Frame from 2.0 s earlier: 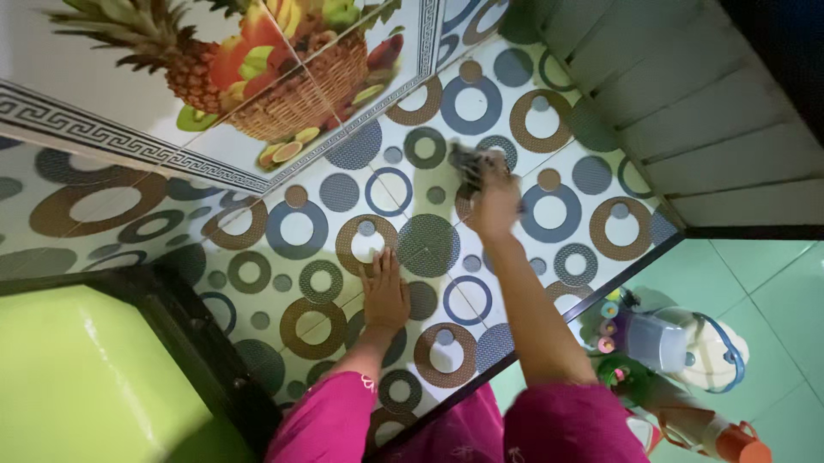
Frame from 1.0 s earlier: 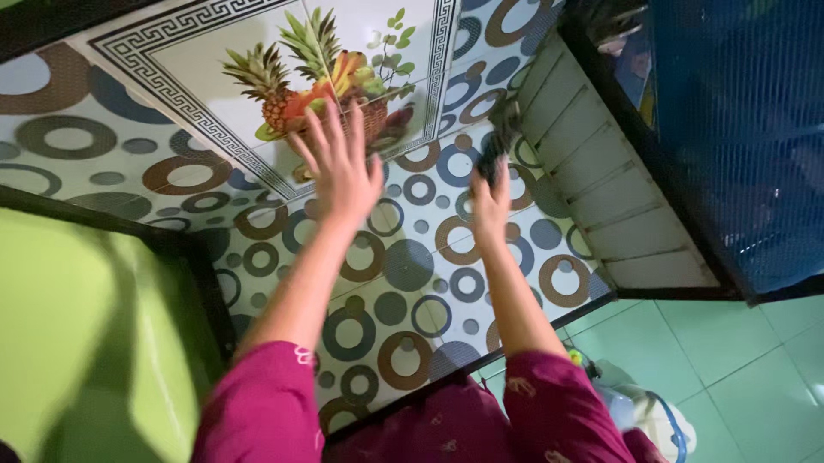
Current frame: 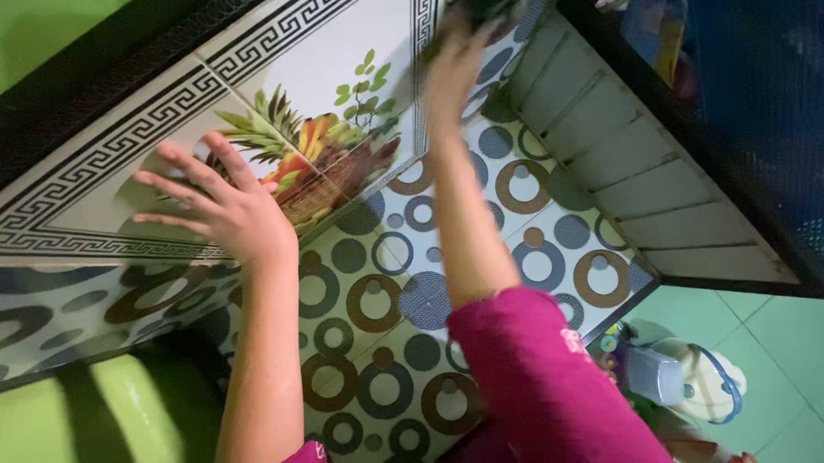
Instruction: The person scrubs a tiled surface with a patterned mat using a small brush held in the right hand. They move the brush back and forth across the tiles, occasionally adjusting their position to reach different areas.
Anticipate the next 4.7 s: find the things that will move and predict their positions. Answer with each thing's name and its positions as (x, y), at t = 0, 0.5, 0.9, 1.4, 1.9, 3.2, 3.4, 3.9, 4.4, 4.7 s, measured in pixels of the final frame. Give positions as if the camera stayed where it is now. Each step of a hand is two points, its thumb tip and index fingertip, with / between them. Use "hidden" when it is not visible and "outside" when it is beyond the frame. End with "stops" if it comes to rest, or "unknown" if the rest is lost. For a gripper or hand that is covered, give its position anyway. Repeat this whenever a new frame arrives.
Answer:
dark woven cleaning cloth with beige edge: (471, 15) (446, 42) (376, 81) outside hidden (256, 111) (212, 169) (244, 159) (12, 297) (149, 200)
left hand: (266, 176)/(210, 152) (271, 178)/(206, 140) (244, 171)/(210, 138) (265, 159)/(204, 141) (276, 171)/(200, 145) (214, 219)/(109, 208) (263, 215)/(239, 182) (318, 165)/(236, 143) (107, 238)/outside (262, 143)/(114, 189)
right hand: (454, 43)/(490, 21) (423, 60)/(476, 31) (336, 121)/(366, 61) (487, 12)/outside outside (248, 178)/(209, 117) (215, 204)/(180, 161) (351, 170)/(353, 115) (366, 160)/(358, 88) (366, 162)/(354, 89)

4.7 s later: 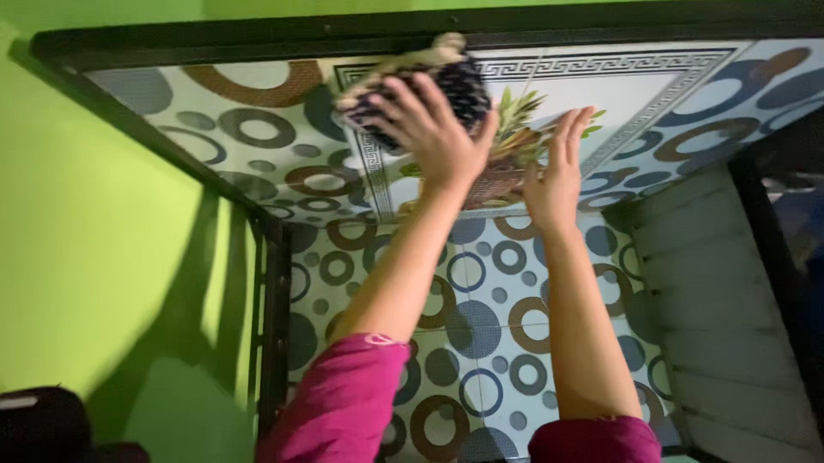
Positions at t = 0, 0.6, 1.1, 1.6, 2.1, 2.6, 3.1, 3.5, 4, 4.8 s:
dark woven cleaning cloth with beige edge: (416, 98) (140, 104) (280, 184) (238, 185) (180, 138) (282, 232) (247, 168) (326, 184) (350, 237) (369, 204)
left hand: (500, 106)/(417, 77) (178, 117)/(101, 101) (310, 192)/(293, 165) (275, 196)/(267, 165) (231, 150)/(215, 116) (313, 243)/(304, 219) (298, 150)/(240, 146) (363, 198)/(361, 167) (355, 245)/(343, 234) (387, 228)/(390, 193)
right hand: (535, 166)/(575, 108) (538, 159)/(570, 104) (535, 159)/(569, 107) (536, 156)/(567, 105) (535, 155)/(565, 105) (534, 153)/(548, 108) (536, 146)/(557, 110) (541, 147)/(567, 110) (525, 149)/(556, 106) (528, 149)/(567, 110)

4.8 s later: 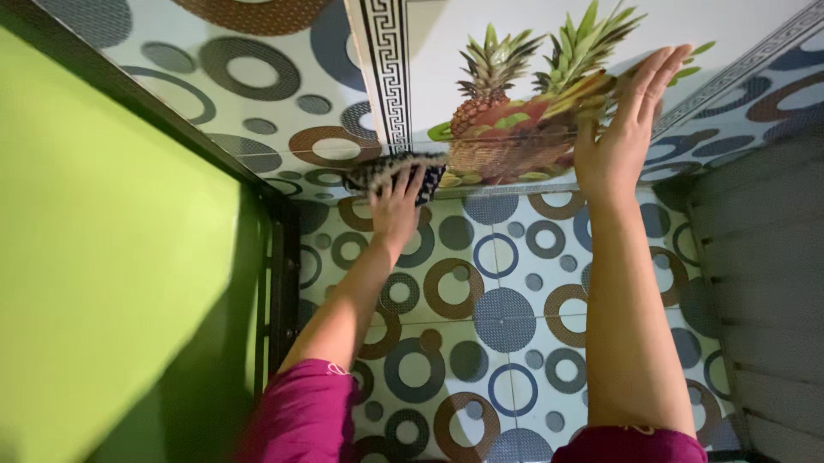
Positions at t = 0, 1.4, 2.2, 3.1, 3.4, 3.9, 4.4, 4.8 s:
dark woven cleaning cloth with beige edge: (397, 177) (456, 36) (450, 211) (477, 98) (504, 81) (619, 40) (665, 33) (544, 66)
left hand: (415, 205)/(422, 165) (500, 71)/(517, 13) (472, 228)/(464, 199) (474, 128)/(477, 89) (431, 94)/(388, 43) (455, 100)/(395, 33) (461, 107)/(402, 22) (449, 99)/(398, 29)
right hand: (596, 116)/(662, 63) (595, 122)/(659, 62) (590, 126)/(650, 63) (484, 133)/(495, 84) (453, 87)/(533, 52) (557, 39)/(665, 20) (657, 21)/outside (446, 84)/(564, 30)

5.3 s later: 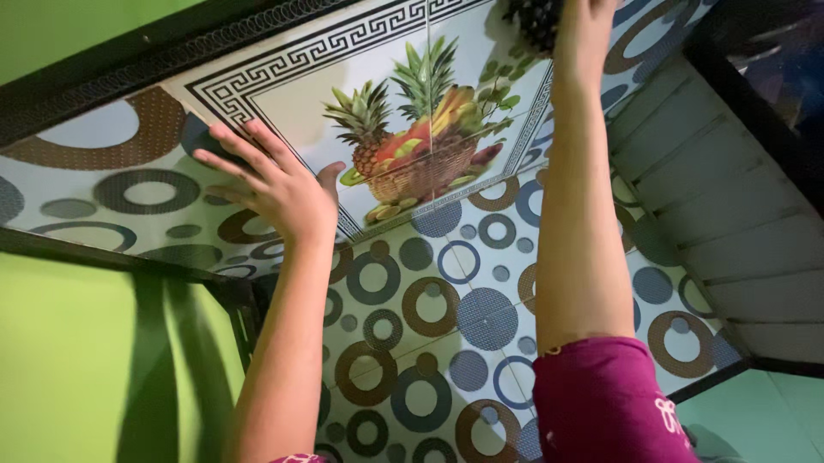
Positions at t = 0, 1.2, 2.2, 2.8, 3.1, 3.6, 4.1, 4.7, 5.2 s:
dark woven cleaning cloth with beige edge: (543, 19) (333, 132) (388, 147) (341, 123) (376, 205) (269, 116) (360, 208) (368, 109) (400, 196)
left hand: (340, 159)/(245, 127) (273, 173)/(224, 153) (254, 197)/(222, 165) (244, 199)/(227, 165) (276, 199)/(228, 162) (261, 191)/(221, 164) (264, 198)/(218, 166) (252, 200)/(217, 166) (259, 199)/(215, 172)
right hand: outside (288, 177)/(319, 118) (370, 171)/(384, 133) (291, 172)/(311, 114) (362, 236)/(351, 206) (265, 138)/(240, 90) (349, 236)/(339, 210) (325, 142)/(359, 94) (378, 220)/(395, 182)

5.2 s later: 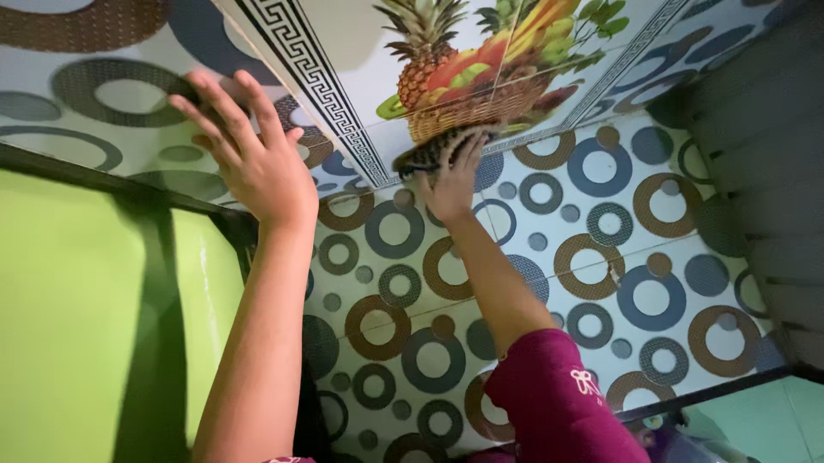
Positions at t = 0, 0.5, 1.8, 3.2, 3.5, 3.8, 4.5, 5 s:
dark woven cleaning cloth with beige edge: (445, 150) (645, 35) (481, 140) (442, 167) (544, 136) (661, 103) (702, 71) (687, 46)
left hand: (292, 129)/(245, 88) (301, 137)/(249, 91) (448, 282)/(407, 229) (449, 300)/(412, 239) (452, 267)/(415, 225) (546, 165)/(549, 115) (549, 100)/(554, 43) (550, 96)/(570, 34)
right hand: (416, 174)/(443, 134) (647, 24)/(697, 14) (469, 146)/(506, 145) (452, 162)/(475, 160) (562, 125)/(566, 128) (703, 84)/(690, 90) (740, 52)/(732, 60) (639, 43)/(720, 21)

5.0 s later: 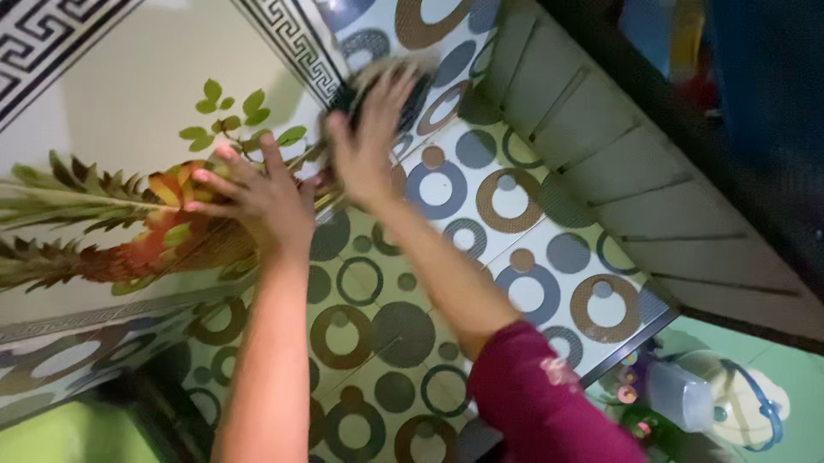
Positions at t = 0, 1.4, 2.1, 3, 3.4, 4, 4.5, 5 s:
dark woven cleaning cloth with beige edge: (376, 109) (422, 28) outside (427, 14) outside (433, 56) (445, 111) (428, 28)
left hand: (308, 176)/(262, 142) (307, 185)/(269, 133) (259, 143)/(283, 61) (260, 143)/(285, 68) (262, 147)/(286, 69) (268, 142)/(290, 64) (272, 141)/(292, 63) (271, 134)/(290, 66)
right hand: (334, 121)/(388, 80) (382, 30)/outside (385, 0)/outside (382, 34)/outside outside (397, 59)/(454, 9) (447, 105)/(473, 82) (365, 64)/(431, 6)

